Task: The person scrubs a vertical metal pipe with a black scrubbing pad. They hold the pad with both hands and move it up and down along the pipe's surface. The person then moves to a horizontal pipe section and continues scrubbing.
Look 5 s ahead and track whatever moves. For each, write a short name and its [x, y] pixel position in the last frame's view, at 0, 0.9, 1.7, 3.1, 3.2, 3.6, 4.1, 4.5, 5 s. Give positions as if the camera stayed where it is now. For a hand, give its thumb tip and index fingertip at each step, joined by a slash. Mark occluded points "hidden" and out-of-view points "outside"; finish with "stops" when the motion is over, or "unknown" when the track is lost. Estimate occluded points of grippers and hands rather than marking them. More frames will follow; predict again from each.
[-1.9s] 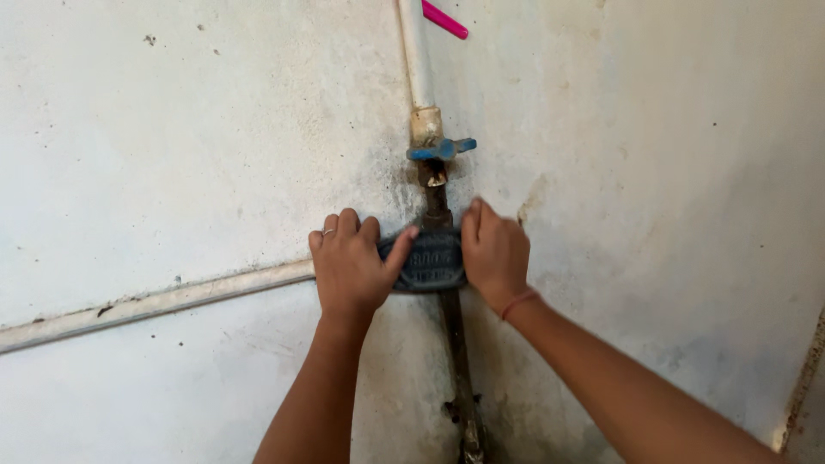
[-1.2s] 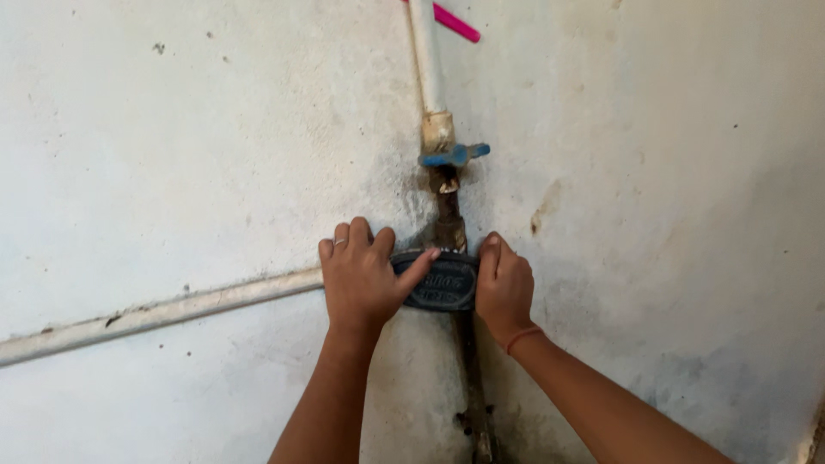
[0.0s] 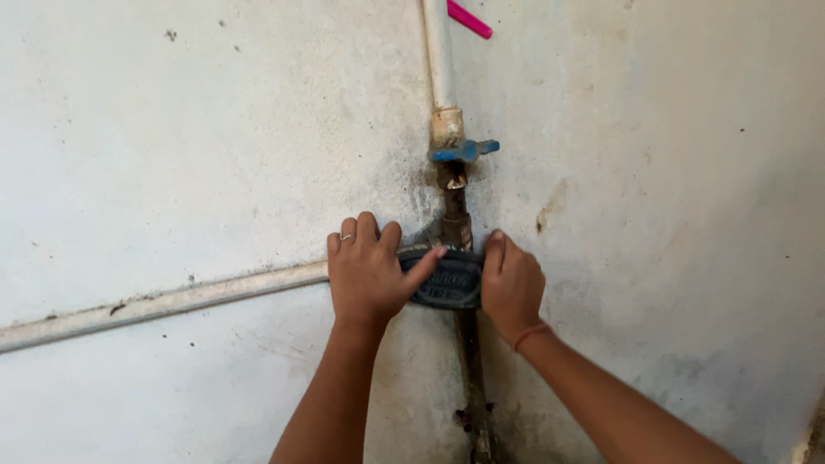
black oval scrubbing pad: [445, 278] [449, 281] [460, 316] [472, 314] [472, 297] [477, 341] [476, 306] [472, 296] [468, 336]
left hand: [439, 249]/[390, 250] [439, 248]/[391, 248] [444, 295]/[412, 324] [462, 281]/[422, 323] [460, 263]/[423, 311] [469, 307]/[427, 346] [473, 274]/[421, 309] [460, 265]/[416, 310] [456, 302]/[416, 347]
right hand: [495, 233]/[483, 254] [491, 224]/[489, 255] [499, 258]/[496, 283] [509, 261]/[507, 289] [513, 245]/[510, 276] [510, 290]/[511, 316] [513, 257]/[509, 283] [515, 246]/[511, 275] [503, 284]/[501, 313]

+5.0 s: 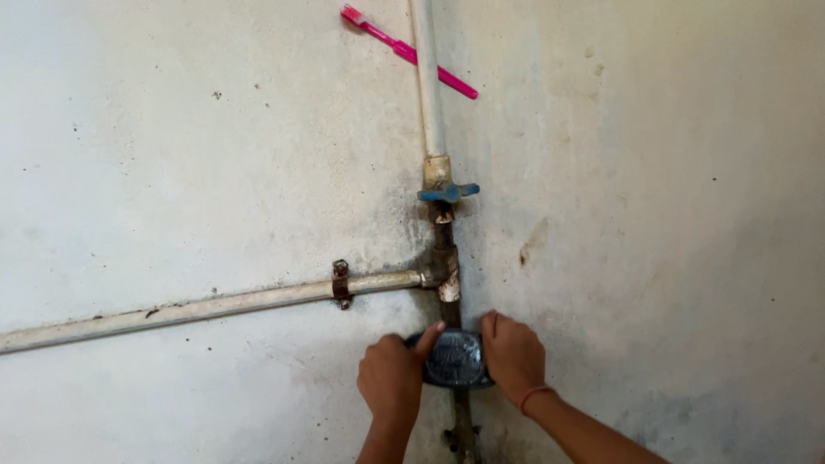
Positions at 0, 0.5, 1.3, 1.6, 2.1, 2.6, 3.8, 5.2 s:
black oval scrubbing pad: [454, 358] [456, 333] [457, 353] [458, 317] [460, 338] [459, 350] [461, 319] [462, 375]
left hand: [443, 326]/[405, 365] [449, 305]/[405, 337] [448, 325]/[407, 361] [446, 287]/[406, 329] [452, 310]/[410, 347] [451, 321]/[406, 358] [455, 291]/[408, 320] [430, 368]/[418, 363]
right hand: [489, 312]/[488, 340] [497, 290]/[493, 313] [494, 308]/[493, 337] [498, 272]/[497, 297] [497, 291]/[496, 316] [493, 301]/[493, 323] [497, 276]/[492, 301] [487, 371]/[499, 362]

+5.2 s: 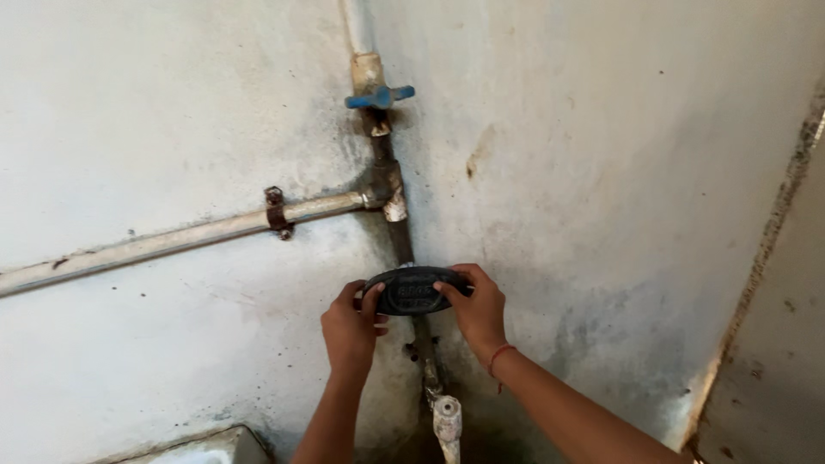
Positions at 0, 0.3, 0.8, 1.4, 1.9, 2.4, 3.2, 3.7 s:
black oval scrubbing pad: [414, 290] [412, 266] [419, 304] [424, 297] [396, 195] [387, 203] [341, 189] [345, 201]
left hand: [380, 287]/[370, 284] [377, 262]/[365, 257] [384, 307]/[373, 303] [388, 296]/[378, 294] [353, 182]/[338, 189] [347, 197]/[325, 199] [301, 177]/[285, 192] [304, 187]/[289, 197]
right hand: [437, 284]/[449, 275] [439, 262]/[450, 248] [443, 295]/[450, 280] [445, 287]/[452, 274] [421, 183]/[437, 169] [414, 193]/[427, 179] [373, 178]/[395, 165] [379, 194]/[396, 177]

